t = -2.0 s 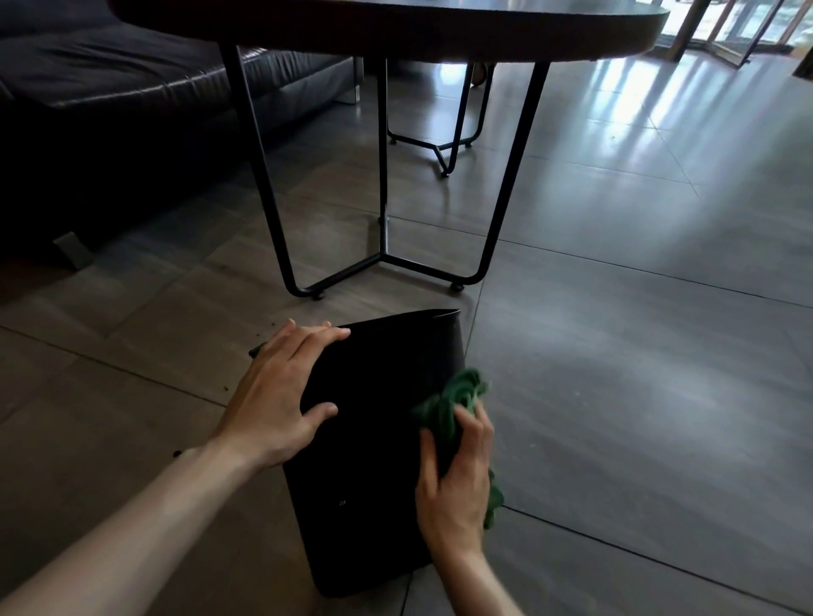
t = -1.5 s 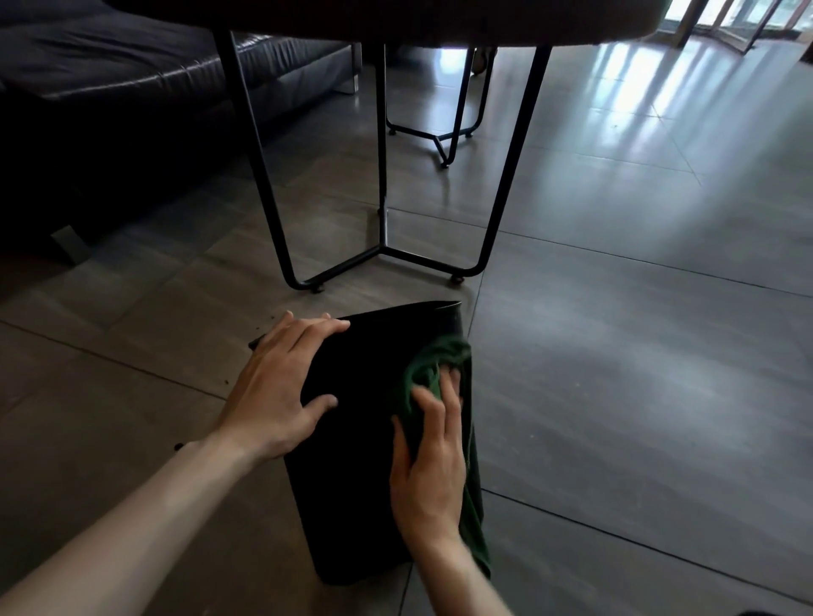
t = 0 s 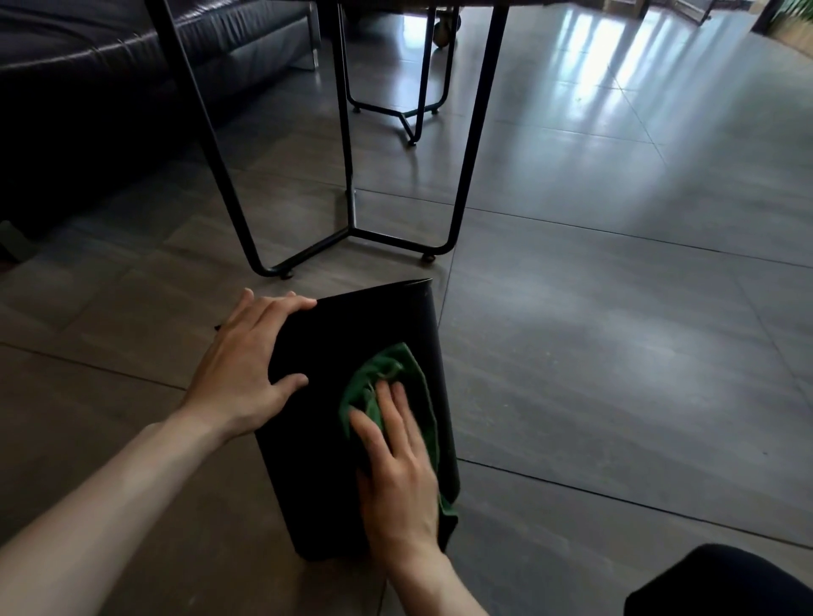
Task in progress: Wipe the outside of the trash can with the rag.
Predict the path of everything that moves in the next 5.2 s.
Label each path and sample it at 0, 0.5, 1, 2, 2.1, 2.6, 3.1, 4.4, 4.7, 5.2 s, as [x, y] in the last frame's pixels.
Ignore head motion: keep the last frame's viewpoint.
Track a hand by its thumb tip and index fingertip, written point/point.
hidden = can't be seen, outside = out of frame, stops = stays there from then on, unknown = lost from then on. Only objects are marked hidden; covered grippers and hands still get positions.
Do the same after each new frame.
black trash can: [340, 417] [352, 425] [346, 418] [329, 436] [326, 438] [360, 435] [340, 425] [330, 431] [331, 421] [331, 428]
green rag: [387, 387] [428, 267] [362, 417] [589, 291] [520, 302] [511, 358] [382, 282] [355, 313] [318, 462] [322, 468]
left hand: [308, 379]/[314, 302] [314, 377]/[319, 302] [311, 377]/[318, 299] [244, 413]/[261, 339] [236, 417]/[250, 345] [293, 342]/[316, 270] [304, 330]/[310, 263] [291, 337]/[301, 270] [289, 341]/[302, 275] [292, 345]/[304, 276]
right hand: [355, 466]/[347, 415] [415, 282]/[444, 253] [376, 465]/[372, 458] [490, 337]/[436, 297] [450, 359]/[416, 330] [391, 318]/[401, 309] [339, 285]/[380, 229] [350, 355]/[344, 302] [344, 498]/[301, 483] [344, 504]/[299, 507]

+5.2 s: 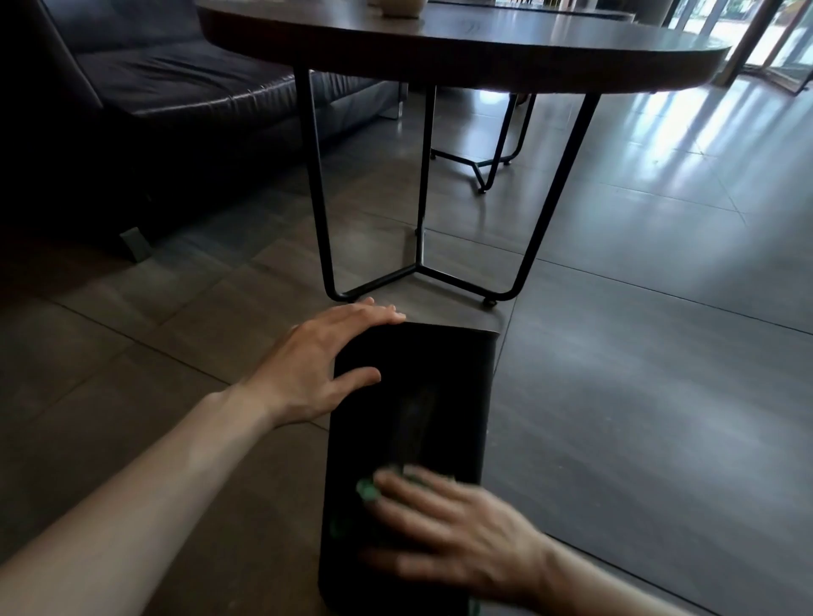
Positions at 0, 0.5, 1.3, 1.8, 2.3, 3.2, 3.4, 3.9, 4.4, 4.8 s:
black trash can: [406, 457] [403, 458] [407, 462] [411, 473] [409, 480] [409, 471] [408, 481] [410, 479] [411, 478] [394, 479]
green rag: [387, 495] [391, 492] [406, 467] [419, 379] [435, 375] [396, 465] [420, 393] [402, 440] [408, 484] [583, 432]
left hand: [379, 372]/[401, 311] [373, 370]/[395, 310] [381, 372]/[403, 312] [387, 369]/[414, 316] [383, 378]/[409, 322] [381, 378]/[403, 320] [388, 376]/[413, 323] [387, 379]/[409, 321] [386, 384]/[410, 326] [355, 391]/[381, 338]
right hand: [404, 536]/[364, 529] [416, 558]/[366, 536] [408, 596]/[366, 493] [403, 433]/[405, 375] [432, 402]/[420, 357] [405, 501]/[367, 492] [412, 435]/[390, 405] [414, 487]/[384, 465] [412, 533]/[377, 523] [600, 430]/[596, 403]

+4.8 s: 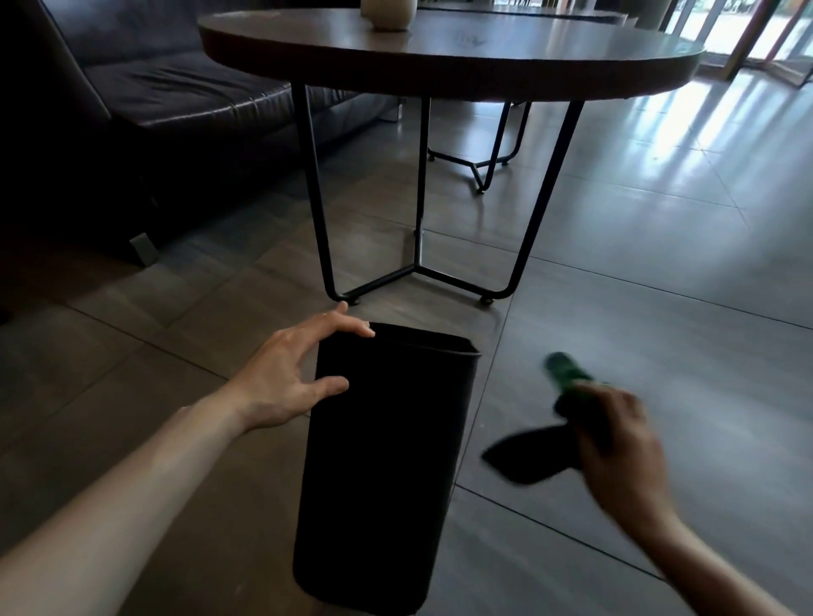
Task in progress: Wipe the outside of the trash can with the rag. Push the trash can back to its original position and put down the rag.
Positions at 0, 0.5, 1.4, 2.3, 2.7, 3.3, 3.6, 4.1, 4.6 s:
black trash can: [384, 465] [387, 463] [431, 384] [442, 382] stops
green rag: [565, 422] [524, 443] [554, 389] [570, 380] [553, 220] [465, 231] [452, 3] hidden hidden
left hand: [347, 384]/[370, 334] [372, 377]/[363, 365] [345, 302]/[345, 287] [422, 296]/[388, 250] [519, 258]/[527, 184] [378, 229]/[403, 199] outside unknown
right hand: [581, 420]/[577, 395] [532, 373]/[528, 387] [534, 378]/[542, 350] [566, 314]/[580, 303] [569, 190]/[559, 183] [541, 260]/[542, 231] [606, 22]/[567, 16] unknown

